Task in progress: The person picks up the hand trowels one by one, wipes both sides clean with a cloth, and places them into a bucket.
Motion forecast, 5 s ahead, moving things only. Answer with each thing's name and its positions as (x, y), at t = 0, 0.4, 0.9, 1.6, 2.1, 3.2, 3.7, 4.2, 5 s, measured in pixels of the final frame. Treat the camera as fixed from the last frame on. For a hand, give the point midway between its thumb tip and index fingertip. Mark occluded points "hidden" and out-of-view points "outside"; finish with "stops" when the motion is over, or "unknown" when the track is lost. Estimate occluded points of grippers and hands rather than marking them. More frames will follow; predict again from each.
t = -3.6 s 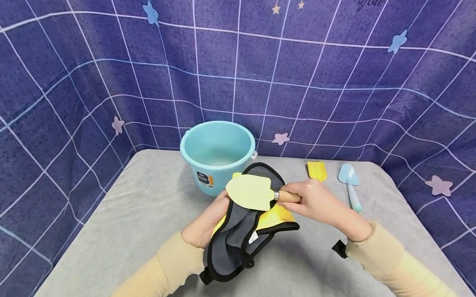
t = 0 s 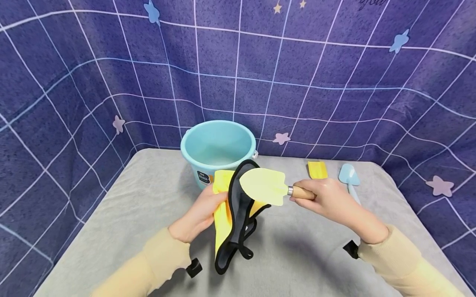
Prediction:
pale yellow trowel with wooden handle: (277, 188) (272, 190) (267, 195) (268, 195) (272, 197) (277, 198) (278, 199) (280, 196) (275, 193)
yellow and gray cloth with black trim: (235, 212) (246, 215) (249, 221) (244, 221) (235, 219) hidden hidden (209, 216) (224, 217)
left hand: (229, 190) (237, 194) (243, 197) (239, 195) (230, 191) unknown
right hand: (289, 198) (283, 199) (278, 202) (277, 200) (282, 201) (287, 204) (290, 205) (290, 203) (285, 200)

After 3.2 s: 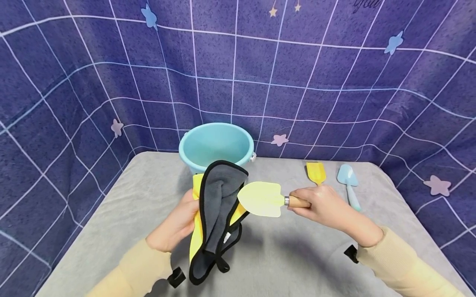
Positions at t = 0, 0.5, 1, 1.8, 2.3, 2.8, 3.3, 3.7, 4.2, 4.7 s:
pale yellow trowel with wooden handle: (274, 200) (276, 200) (277, 197) (273, 194) (270, 193) (268, 194) (265, 196) (264, 196) (266, 197) (269, 198)
yellow and gray cloth with black trim: hidden hidden (207, 218) (222, 219) (234, 218) (248, 220) (250, 225) (246, 224) (238, 224) (228, 220)
right hand: (285, 205) (288, 206) (288, 204) (283, 201) (280, 201) (278, 201) (277, 202) (275, 202) (276, 204) (280, 204)

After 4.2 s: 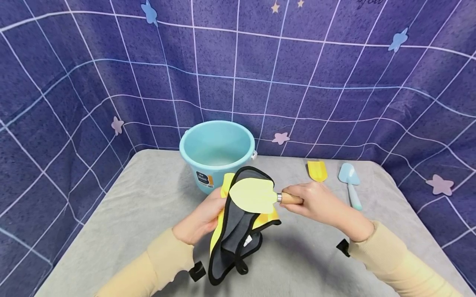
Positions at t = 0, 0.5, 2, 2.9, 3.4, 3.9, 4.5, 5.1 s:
pale yellow trowel with wooden handle: (267, 196) (270, 197) (277, 196) (278, 191) (275, 179) (269, 170) (265, 155) (250, 147)
yellow and gray cloth with black trim: (239, 223) (229, 219) (209, 209) (209, 206) (208, 204) (202, 203) (193, 205) (195, 207)
left hand: (237, 195) (227, 193) (202, 187) (206, 194) (203, 197) (191, 197) stops
right hand: (277, 203) (281, 204) (287, 202) (289, 198) (285, 189) (279, 178) (279, 164) (263, 153)

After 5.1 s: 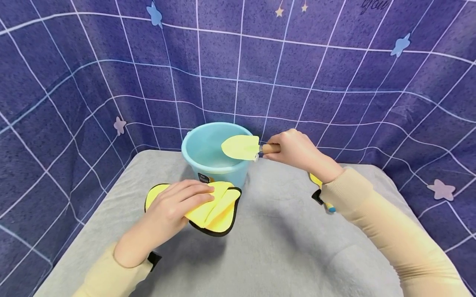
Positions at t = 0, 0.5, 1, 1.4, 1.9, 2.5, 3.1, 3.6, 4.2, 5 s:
pale yellow trowel with wooden handle: (253, 148) (239, 149) (225, 157) (220, 160) (218, 164) (219, 166) (223, 166) hidden hidden hidden
yellow and gray cloth with black trim: (198, 208) (205, 210) (208, 211) (210, 213) (211, 213) (212, 213) (213, 213) (218, 214) stops
left hand: (193, 197) (204, 200) (209, 201) (212, 203) (214, 204) stops
right hand: (265, 155) (249, 152) (228, 159) (225, 158) (221, 164) (222, 162) (226, 162) (233, 148) (266, 152) (298, 176)

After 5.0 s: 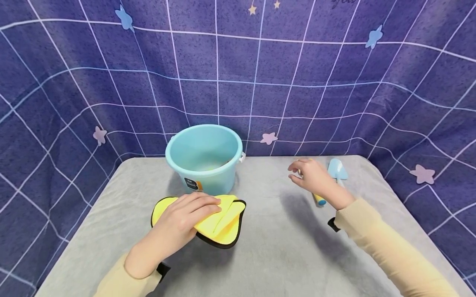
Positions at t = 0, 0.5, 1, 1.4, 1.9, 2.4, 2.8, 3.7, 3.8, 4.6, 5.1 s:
yellow and gray cloth with black trim: (202, 219) (203, 220) (203, 221) (203, 223) (201, 223) (201, 222) (198, 220) (193, 217) (191, 216) (173, 203) (167, 194)
bright yellow plastic shovel: (318, 198) (318, 198) (318, 198) (304, 177) (302, 177) (302, 178) (303, 178) (294, 176) (289, 178) hidden hidden
left hand: (200, 210) (201, 211) (202, 211) (202, 212) (201, 213) (200, 211) (200, 210) (193, 206) (190, 204) (173, 191) (165, 183)
right hand: (284, 173) (301, 183) (308, 188) (308, 190) (310, 190) (313, 188) (316, 187) (323, 178) (322, 177) (309, 182) (296, 192)

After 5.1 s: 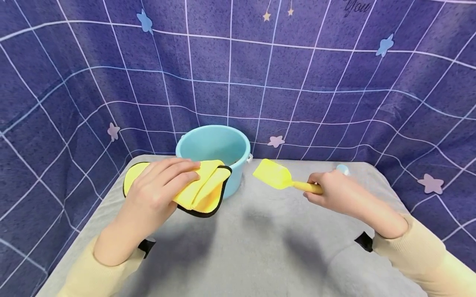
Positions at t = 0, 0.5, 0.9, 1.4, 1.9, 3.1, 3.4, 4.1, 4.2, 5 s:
yellow and gray cloth with black trim: (181, 187) (191, 182) (207, 183) (223, 190) (225, 191) (221, 196) (215, 197) (202, 196) (200, 196) (184, 198)
bright yellow plastic shovel: (286, 181) (271, 196) (267, 203) (267, 203) (271, 201) (268, 208) (264, 208) stops
left hand: (180, 176) (199, 172) (219, 178) (237, 187) (245, 193) (238, 204) (231, 204) (215, 205) (213, 205) (200, 202)
right hand: (303, 194) (291, 206) (285, 210) (280, 209) (279, 208) (277, 213) (279, 214) (285, 218) stops

